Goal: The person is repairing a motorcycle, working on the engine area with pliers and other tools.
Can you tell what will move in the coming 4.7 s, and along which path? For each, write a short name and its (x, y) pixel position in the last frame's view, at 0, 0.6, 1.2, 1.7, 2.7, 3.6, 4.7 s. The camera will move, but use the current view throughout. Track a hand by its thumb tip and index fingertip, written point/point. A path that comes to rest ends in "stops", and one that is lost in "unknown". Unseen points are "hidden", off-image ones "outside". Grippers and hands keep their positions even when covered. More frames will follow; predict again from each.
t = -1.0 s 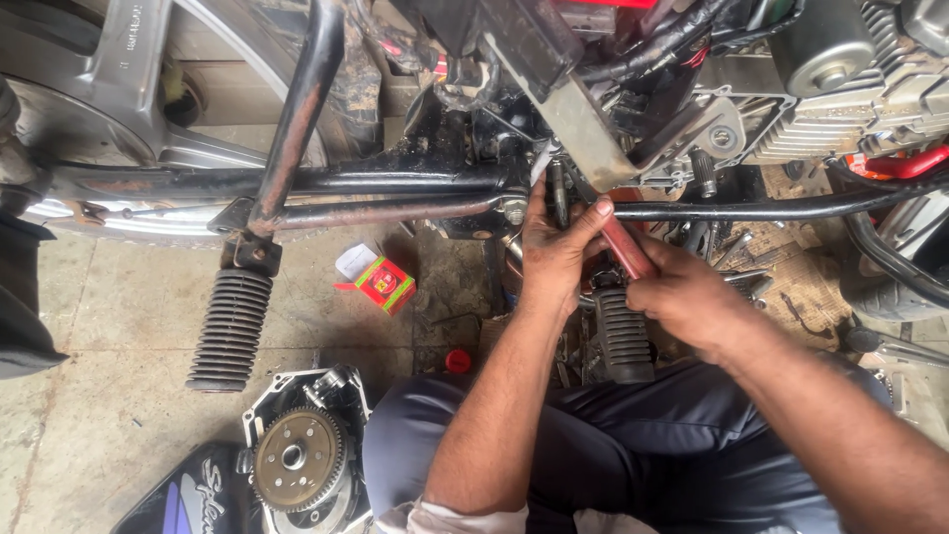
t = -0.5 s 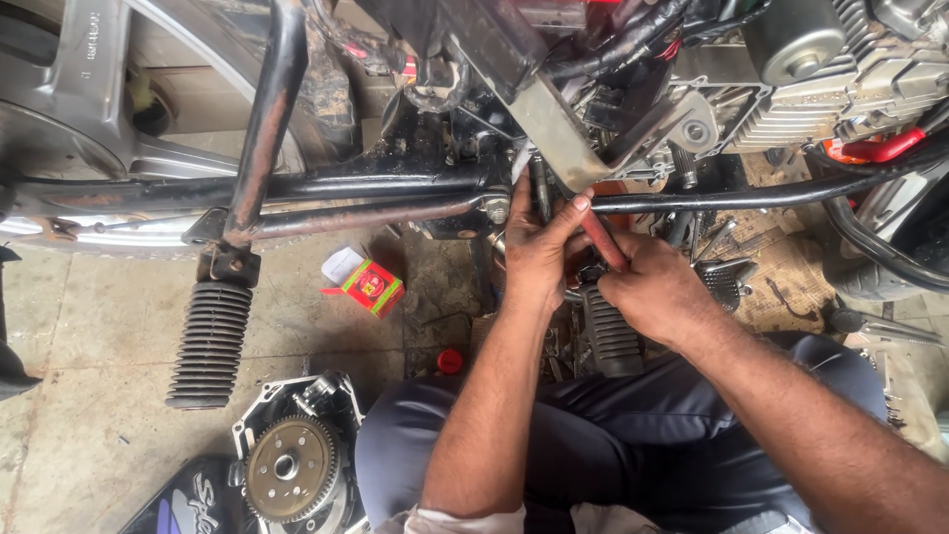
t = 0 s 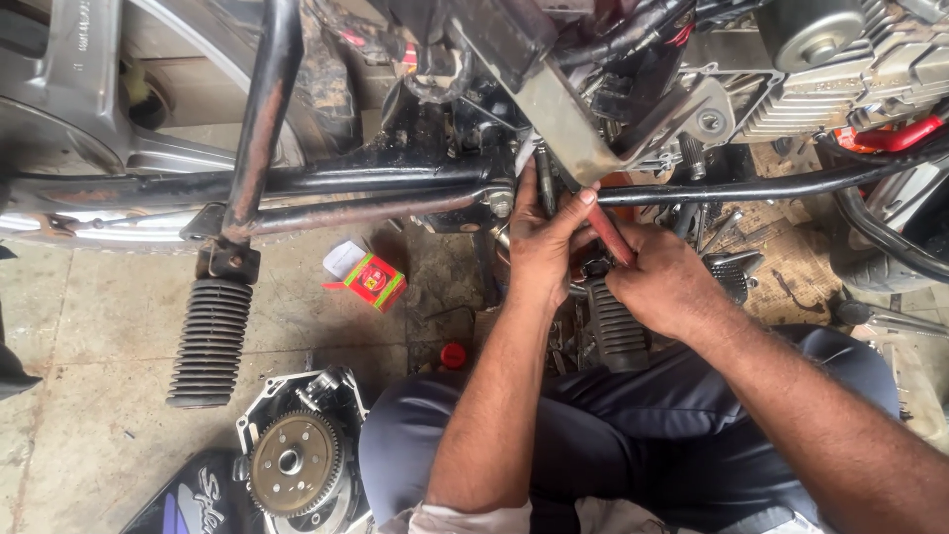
red-handled pliers: (602, 225) (606, 230) (618, 234) (633, 259) (887, 425) (885, 420) hidden
left hand: (590, 195)/(540, 153) (591, 199)/(540, 158) (570, 195)/(541, 162) (564, 207)/(525, 161) (534, 209)/(515, 151) (527, 190)/(497, 136) (542, 190)/(510, 145)
right hand: (617, 274)/(602, 242) (619, 281)/(608, 225) (648, 290)/(625, 220) (669, 331)/(654, 249) (892, 483)/(882, 445) (895, 428)/(911, 414) (579, 234)/(575, 228)

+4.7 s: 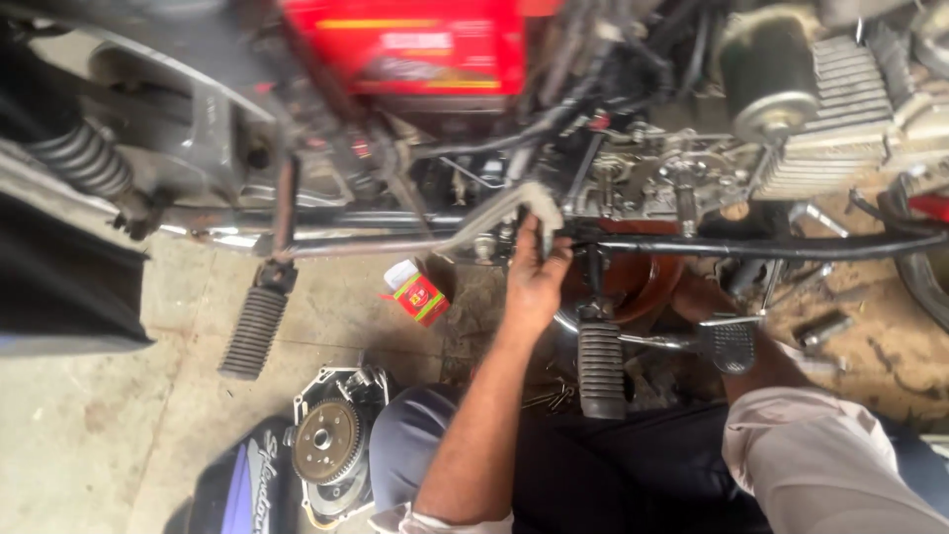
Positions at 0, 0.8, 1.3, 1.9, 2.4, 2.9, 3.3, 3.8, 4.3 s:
long screwdriver with blue handle: hidden (862, 345) (850, 309) (825, 233) (737, 247) (734, 256) (764, 271) (759, 285) (754, 305)
left hand: (563, 253)/(538, 208) (578, 255)/(547, 203) (582, 250)/(552, 201) stops
right hand: (628, 288)/(627, 280) (869, 359)/(864, 345) unknown

